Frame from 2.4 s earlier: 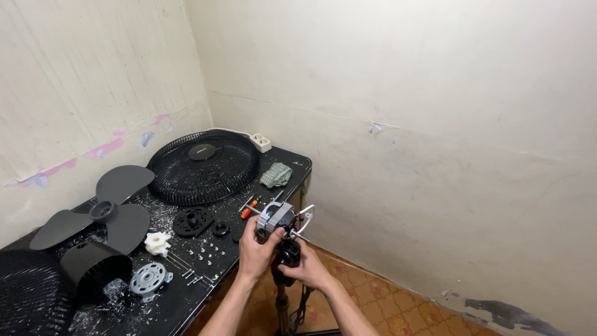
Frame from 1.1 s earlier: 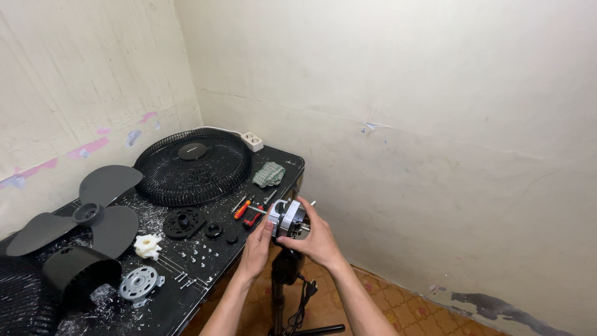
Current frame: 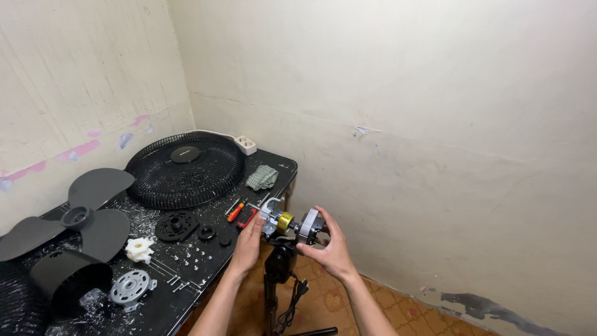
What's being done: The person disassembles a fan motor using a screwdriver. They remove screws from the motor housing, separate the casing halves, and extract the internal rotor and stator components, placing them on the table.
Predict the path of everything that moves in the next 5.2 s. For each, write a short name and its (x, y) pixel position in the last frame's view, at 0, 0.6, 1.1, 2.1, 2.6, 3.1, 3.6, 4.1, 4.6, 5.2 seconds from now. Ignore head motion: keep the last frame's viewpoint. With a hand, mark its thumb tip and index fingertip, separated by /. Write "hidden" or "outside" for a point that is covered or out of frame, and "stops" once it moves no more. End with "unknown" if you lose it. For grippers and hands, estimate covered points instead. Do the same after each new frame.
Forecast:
motor stator with copper coils: (312, 227) (331, 243) (351, 253) (286, 294) (267, 296) (269, 293) (265, 289) (236, 289) stops
left hand: (259, 217)/(265, 207) (293, 247)/(264, 208) (292, 261)/(255, 235) (283, 331)/(274, 268) (262, 331)/(256, 268) (263, 326)/(260, 266) (251, 311)/(246, 268) (210, 297)/(242, 276) (204, 299)/(243, 280) (205, 298)/(246, 277)
right hand: (300, 247)/(316, 206) (336, 250)/(334, 223) (366, 258)/(349, 230) (313, 272)/(274, 272) (284, 332)/(282, 255) (280, 324)/(274, 262) (266, 317)/(265, 262) (251, 321)/(254, 248) (245, 333)/(261, 274) (245, 333)/(261, 276)

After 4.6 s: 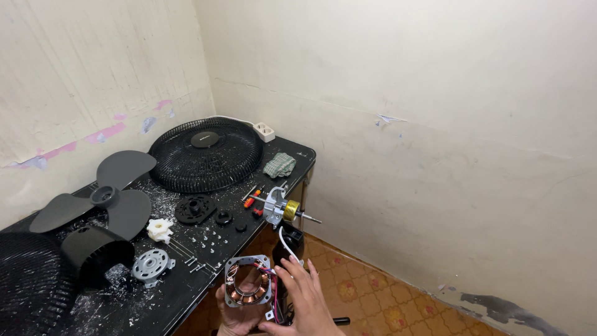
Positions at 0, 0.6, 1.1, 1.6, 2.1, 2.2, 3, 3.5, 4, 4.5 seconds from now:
motor stator with copper coils: (248, 281) (250, 281) (249, 281) (246, 282) (247, 281) (250, 281) (251, 281) (214, 287) (232, 302) (239, 287)
left hand: (221, 286)/(259, 270) (222, 285)/(263, 267) (222, 286)/(263, 264) (219, 285)/(258, 265) (230, 292)/(257, 271) (234, 297)/(256, 269) (237, 298)/(251, 263) (204, 318)/(216, 257) (228, 332)/(238, 260) (234, 315)/(221, 240)
right hand: (261, 324)/(278, 266) (261, 323)/(279, 269) (278, 314)/(282, 268) (284, 307)/(280, 268) (279, 305)/(269, 271) (280, 308)/(271, 271) (311, 299)/(307, 294) (316, 258)/(317, 249) outside/(240, 267) (243, 317)/(252, 265)

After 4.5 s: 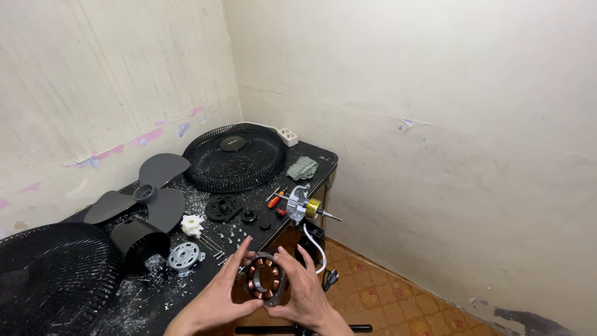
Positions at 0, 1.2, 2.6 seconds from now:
motor stator with copper coils: (264, 278) (253, 282) (239, 285)
left hand: (259, 303)/(249, 234) (233, 266)/(267, 271) (250, 303)/(226, 269)
right hand: (267, 307)/(276, 258) (268, 276)/(261, 266) (302, 257)/(326, 230)

